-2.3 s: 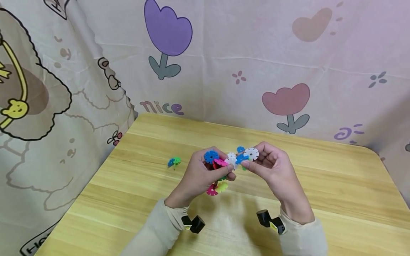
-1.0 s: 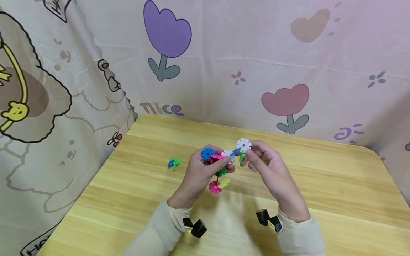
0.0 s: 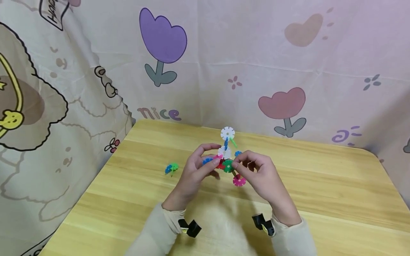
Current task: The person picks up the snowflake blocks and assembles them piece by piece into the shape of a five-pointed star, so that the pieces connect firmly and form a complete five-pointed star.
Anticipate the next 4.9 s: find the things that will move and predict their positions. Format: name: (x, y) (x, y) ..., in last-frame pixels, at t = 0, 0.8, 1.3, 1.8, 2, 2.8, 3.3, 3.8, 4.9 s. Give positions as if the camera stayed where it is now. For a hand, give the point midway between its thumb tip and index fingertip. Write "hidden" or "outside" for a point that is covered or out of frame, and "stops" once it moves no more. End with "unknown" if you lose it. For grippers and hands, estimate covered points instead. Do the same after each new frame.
multicolored snowflake block chain: (224, 164) (223, 172) (219, 172) (216, 176) (214, 175) (222, 181) (221, 181) (222, 179) (224, 176)
blue-white-green snowflake segment: (228, 137) (215, 147) (209, 147) (209, 148) (208, 148) (217, 153) stops
blue snowflake block: (238, 154) (238, 154) (238, 154) (238, 154) (237, 153) (237, 159) (236, 156) (235, 159) (230, 158)
left hand: (216, 154) (220, 164) (215, 153) (214, 151) (213, 150) (222, 157) (221, 156) (223, 156) (222, 152)
right hand: (229, 166) (246, 159) (247, 157) (235, 154) (235, 156) (234, 162) (236, 158) (236, 165) (232, 167)

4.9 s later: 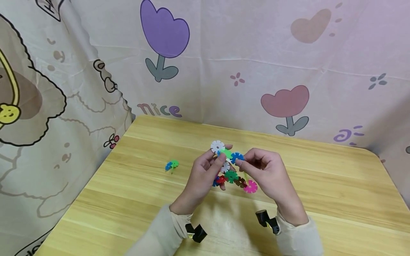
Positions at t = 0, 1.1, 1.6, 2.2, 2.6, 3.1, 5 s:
multicolored snowflake block chain: (227, 176) (226, 179) (225, 179) (227, 180) (228, 180) (231, 183) (216, 179)
blue-white-green snowflake segment: (220, 150) (218, 150) (216, 149) (215, 151) (213, 156) (214, 159) (200, 152)
blue snowflake block: (237, 159) (234, 159) (233, 159) (232, 159) (232, 158) (233, 157) (218, 155)
left hand: (225, 151) (224, 154) (223, 152) (224, 157) (227, 159) (230, 164) (215, 162)
right hand: (235, 166) (232, 167) (232, 168) (231, 168) (230, 166) (233, 165) (218, 161)

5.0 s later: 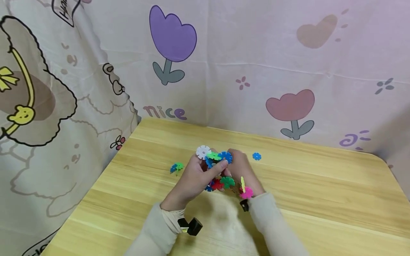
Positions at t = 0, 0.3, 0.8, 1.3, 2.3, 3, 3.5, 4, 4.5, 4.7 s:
multicolored snowflake block chain: (222, 181) (223, 181) (228, 190) (227, 188) (229, 186) (231, 187) (233, 189) stops
blue-white-green snowflake segment: (206, 154) (209, 155) (219, 162) (217, 160) (218, 160) (219, 162) stops
blue snowflake block: (225, 157) (226, 159) (235, 168) stops
blue-orange-yellow snowflake segment: hidden (243, 154) (247, 156) (250, 155) (250, 158) (254, 160) (253, 160) stops
left hand: (221, 164) (223, 165) (234, 176) (233, 174) (235, 172) (235, 173) (239, 173) stops
right hand: (223, 163) (248, 164) (253, 170) (250, 171) (248, 161) (249, 164) (249, 164) (247, 164) stops

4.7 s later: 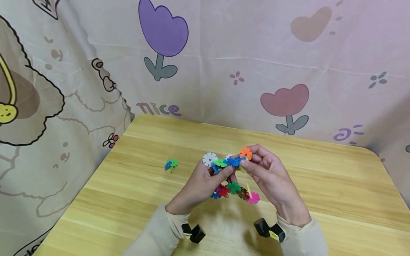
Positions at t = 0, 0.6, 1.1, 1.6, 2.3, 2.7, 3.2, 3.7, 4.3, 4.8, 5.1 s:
multicolored snowflake block chain: (228, 186) (230, 187) (229, 187) (230, 188) (229, 185) (229, 185) (231, 187) (231, 186) (216, 170) stops
blue-white-green snowflake segment: (213, 162) (215, 162) (215, 161) (217, 162) (215, 161) (215, 161) (215, 163) (214, 163) (196, 151) stops
blue snowflake block: (230, 163) (233, 164) (234, 164) (236, 165) (233, 162) (232, 161) (232, 164) (231, 163) (215, 149) (217, 152) (219, 152)
blue-orange-yellow snowflake segment: (243, 156) (247, 157) (249, 157) (255, 155) (251, 156) (250, 157) (249, 159) (248, 158) (230, 141) stops
white snowflake block: (229, 157) (229, 157) (229, 157) (229, 157) (229, 157) (229, 157) (229, 157) (229, 157) (229, 157) (229, 157) (238, 158)
left hand: (232, 169) (235, 169) (236, 168) (235, 168) (233, 167) (234, 166) (236, 168) (235, 167) (216, 157) (206, 152) (211, 153)
right hand: (239, 161) (242, 160) (242, 160) (248, 160) (244, 160) (244, 161) (244, 166) (242, 164) (244, 152) (227, 163) (231, 166)

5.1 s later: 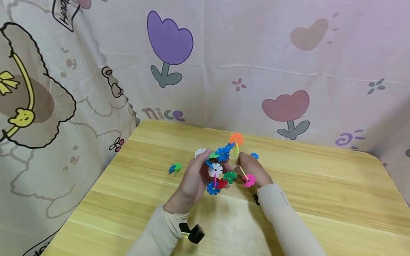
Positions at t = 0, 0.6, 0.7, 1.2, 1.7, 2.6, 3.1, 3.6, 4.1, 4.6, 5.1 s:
multicolored snowflake block chain: (222, 172) (230, 175) (231, 176) (239, 179) (240, 182) (240, 184) (238, 184) (242, 190) stops
blue-white-green snowflake segment: (202, 155) (211, 157) (211, 158) (217, 163) (218, 168) (216, 171) (215, 171) (224, 187) (221, 191) (225, 191) (226, 193)
blue snowflake block: (222, 154) (230, 155) (231, 156) (236, 160) (237, 164) (235, 166) (234, 165) (233, 171) (231, 177) stops
blue-orange-yellow snowflake segment: (235, 142) (243, 143) (243, 143) (248, 146) (247, 149) (238, 149) (238, 150) (233, 154) (228, 159) stops
white snowflake block: (241, 161) (257, 161) (254, 162) (257, 159) (258, 162) (251, 164) (248, 164) (247, 165) (244, 169) stops
left hand: (214, 155) (224, 151) (225, 151) (229, 156) (230, 167) (233, 165) (233, 166) (231, 158) (231, 161) (233, 163) (234, 164)
right hand: (233, 169) (253, 163) (250, 161) (253, 156) (251, 159) (248, 163) (246, 164) (247, 165) (241, 169) (244, 169) (244, 171)

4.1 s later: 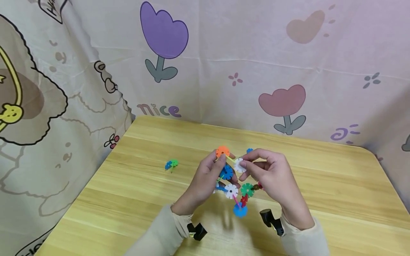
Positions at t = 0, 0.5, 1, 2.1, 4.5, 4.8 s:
multicolored snowflake block chain: (237, 188) (239, 187) (239, 187) (240, 187) (202, 175) (209, 177)
blue-white-green snowflake segment: (217, 187) (221, 187) (222, 189) (222, 187) (180, 182) (186, 185)
blue snowflake block: (227, 173) (228, 172) (229, 174) (230, 173) (188, 164) (196, 167)
blue-orange-yellow snowflake segment: (224, 155) (223, 156) (223, 156) (225, 157) (176, 146) (185, 148)
white snowflake block: (240, 165) (241, 165) (239, 167) (239, 166) (196, 147) (204, 151)
blue and green snowflake segment: (172, 165) (172, 165) (172, 165) (172, 165) hidden (214, 154)
left hand: (227, 157) (229, 158) (230, 160) (232, 161) (192, 151) (201, 154)

